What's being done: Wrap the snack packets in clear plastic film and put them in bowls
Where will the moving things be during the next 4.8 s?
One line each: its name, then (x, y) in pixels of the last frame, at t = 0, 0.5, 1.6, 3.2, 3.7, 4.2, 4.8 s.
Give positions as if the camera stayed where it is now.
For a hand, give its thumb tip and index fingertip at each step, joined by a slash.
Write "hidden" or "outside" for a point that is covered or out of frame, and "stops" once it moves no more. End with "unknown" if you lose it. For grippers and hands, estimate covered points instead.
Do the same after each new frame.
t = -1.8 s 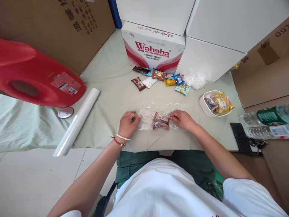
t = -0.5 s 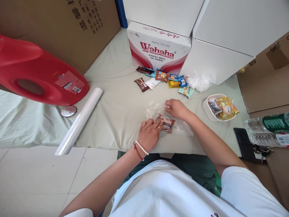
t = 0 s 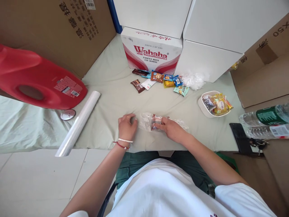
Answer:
red-brown snack packet in clear film: (158, 122) (157, 123) (161, 120) (196, 115) (214, 96) (213, 94) (217, 91)
left hand: (137, 119)/(138, 116) (147, 122)/(143, 123) (160, 132)/(167, 123) (152, 132)/(151, 125) (138, 134)/(140, 132) stops
right hand: (162, 128)/(153, 127) (157, 127)/(155, 125) (172, 117)/(171, 117) (203, 115)/(201, 108) (214, 92)/(215, 91) (215, 85)/(218, 86) (188, 77)/(187, 78)

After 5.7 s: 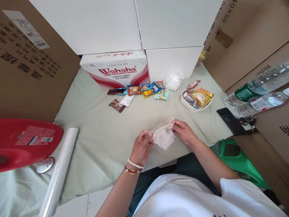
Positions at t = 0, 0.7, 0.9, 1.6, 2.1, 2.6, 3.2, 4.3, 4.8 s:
clear plastic film sheet: (163, 135) (161, 134) (165, 130) (152, 133) (157, 133) (153, 129) (151, 129) (158, 130) (153, 131)
left hand: (152, 132)/(149, 135) (148, 133)/(145, 136) (144, 132)/(143, 134) (138, 129)/(138, 129) (153, 135)/(150, 137) (129, 130)/(130, 133) (131, 135)/(128, 135) (135, 134)/(130, 136) (136, 141)/(139, 136)
right hand: (170, 124)/(170, 127) (172, 124)/(168, 126) (183, 126)/(180, 125) (160, 142)/(158, 135) (158, 135)/(159, 135) (170, 123)/(171, 125) (171, 126)/(171, 124) (182, 148)/(174, 150) (157, 136)/(153, 137)

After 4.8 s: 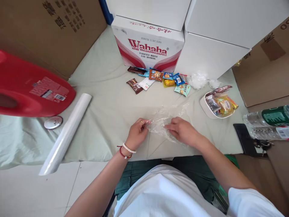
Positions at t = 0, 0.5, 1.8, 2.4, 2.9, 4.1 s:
clear plastic film sheet: (166, 124) (173, 127) (169, 127) (169, 126) (166, 128) (166, 128)
left hand: (148, 128)/(151, 124) (161, 110)/(156, 106) (160, 129)/(157, 116) (158, 130)/(158, 116) (157, 133)/(157, 116) (157, 132)/(156, 119)
right hand: (170, 129)/(164, 129) (159, 151)/(148, 149) (192, 134)/(192, 136) (198, 138)/(198, 142) (253, 80)/(255, 86) (198, 69)/(203, 70)

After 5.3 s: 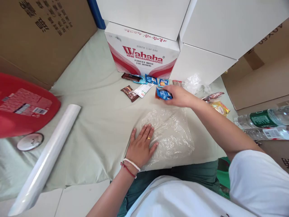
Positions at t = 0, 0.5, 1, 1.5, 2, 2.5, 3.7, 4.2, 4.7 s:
clear plastic film sheet: (166, 137) (166, 137) (166, 137) (166, 137) (166, 137) (166, 137) (164, 126) (161, 128) (165, 129)
blue and brown snack packet pair: (164, 94) (168, 131) (168, 131) (168, 131) (165, 131) (164, 132) (168, 131) (166, 133) (170, 133)
left hand: (157, 142)/(154, 128) (156, 143)/(155, 126) (157, 143)/(156, 125) (156, 143)/(154, 126) (157, 143)/(153, 127) (158, 144)/(153, 126) (146, 126)/(145, 128) (156, 148)/(160, 139) (168, 138)/(172, 133)
right hand: (165, 101)/(161, 94) (177, 129)/(171, 111) (202, 94)/(205, 93) (200, 82)/(204, 81) (169, 137)/(162, 126) (169, 136)/(165, 127) (182, 120)/(178, 118) (167, 126)/(165, 128) (170, 115)/(170, 110)

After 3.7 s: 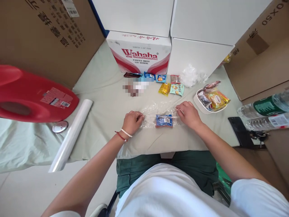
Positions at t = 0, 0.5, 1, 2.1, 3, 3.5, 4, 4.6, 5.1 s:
clear plastic film sheet: (160, 116) (158, 118) (162, 119) (163, 121) (166, 122) (155, 120) (193, 113) (224, 92) (223, 95)
blue and brown snack packet pair: (164, 121) (162, 122) (164, 121) (161, 121) (163, 120) (155, 120) (193, 113) (224, 92) (223, 95)
left hand: (144, 115)/(143, 118) (148, 131)/(151, 124) (162, 125)/(167, 121) (157, 119)/(155, 116) (159, 130)/(166, 122) (152, 138)/(156, 134) (140, 138)/(143, 133) stops
right hand: (176, 109)/(174, 109) (162, 115)/(161, 118) (167, 107)/(168, 103) (163, 126)/(156, 125) (175, 122)/(175, 123) (149, 123)/(155, 118) (200, 114)/(195, 108) (221, 86)/(220, 87) (220, 74)/(216, 73)

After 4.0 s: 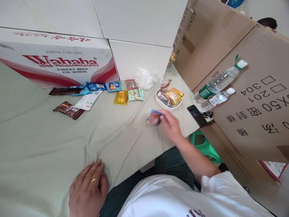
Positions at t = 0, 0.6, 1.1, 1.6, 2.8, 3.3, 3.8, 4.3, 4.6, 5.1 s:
clear plastic film sheet: (154, 118) (177, 88) (177, 91) stops
blue and brown snack packet pair: (154, 118) (177, 88) (177, 91) stops
clear plastic film sheet: (157, 78) (157, 78) (157, 78) hidden (138, 146) (123, 143) (124, 150) (128, 145) (133, 142) (138, 130)
left hand: (103, 172)/(106, 164) (101, 173)/(104, 162) (101, 173)/(103, 162) (100, 174)/(102, 163) (125, 147)/(125, 150) (108, 146)/(107, 152) (98, 149)/(101, 155) (87, 148)/(85, 150) (109, 152)/(107, 153) (115, 130)/(120, 139)
right hand: (161, 117)/(155, 112) (174, 83)/(174, 84) (170, 73)/(167, 73) unknown

